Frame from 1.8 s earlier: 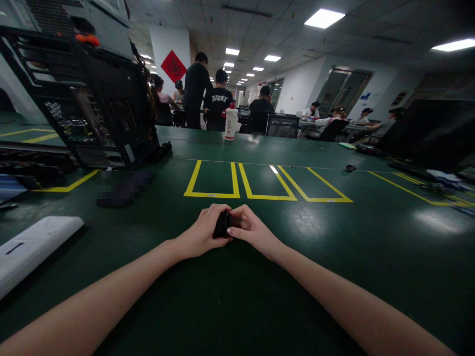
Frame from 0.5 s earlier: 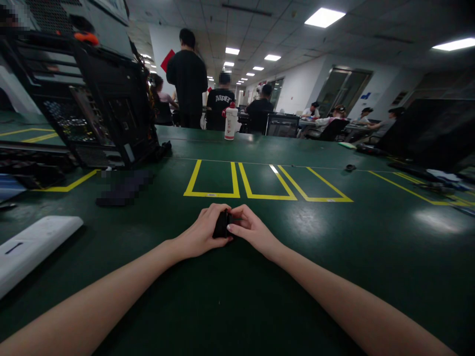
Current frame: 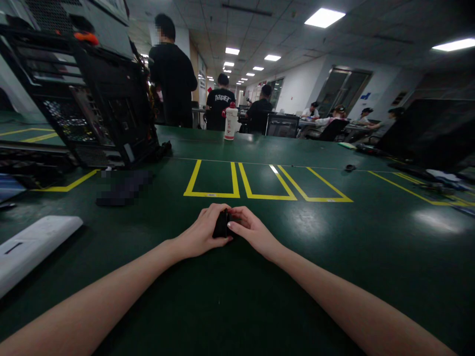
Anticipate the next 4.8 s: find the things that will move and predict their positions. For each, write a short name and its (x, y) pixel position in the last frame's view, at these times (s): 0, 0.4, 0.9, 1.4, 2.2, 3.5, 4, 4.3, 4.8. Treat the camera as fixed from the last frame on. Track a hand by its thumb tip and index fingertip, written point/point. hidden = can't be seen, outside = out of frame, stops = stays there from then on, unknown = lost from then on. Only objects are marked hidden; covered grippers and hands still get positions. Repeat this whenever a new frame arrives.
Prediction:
right hand: (230, 225)/(228, 215) (231, 225)/(231, 218) (229, 231)/(231, 217) (231, 225)/(229, 215) (230, 228)/(228, 218) (232, 227)/(230, 215) (231, 225)/(230, 215) (231, 237)/(231, 217) (231, 229)/(229, 215)

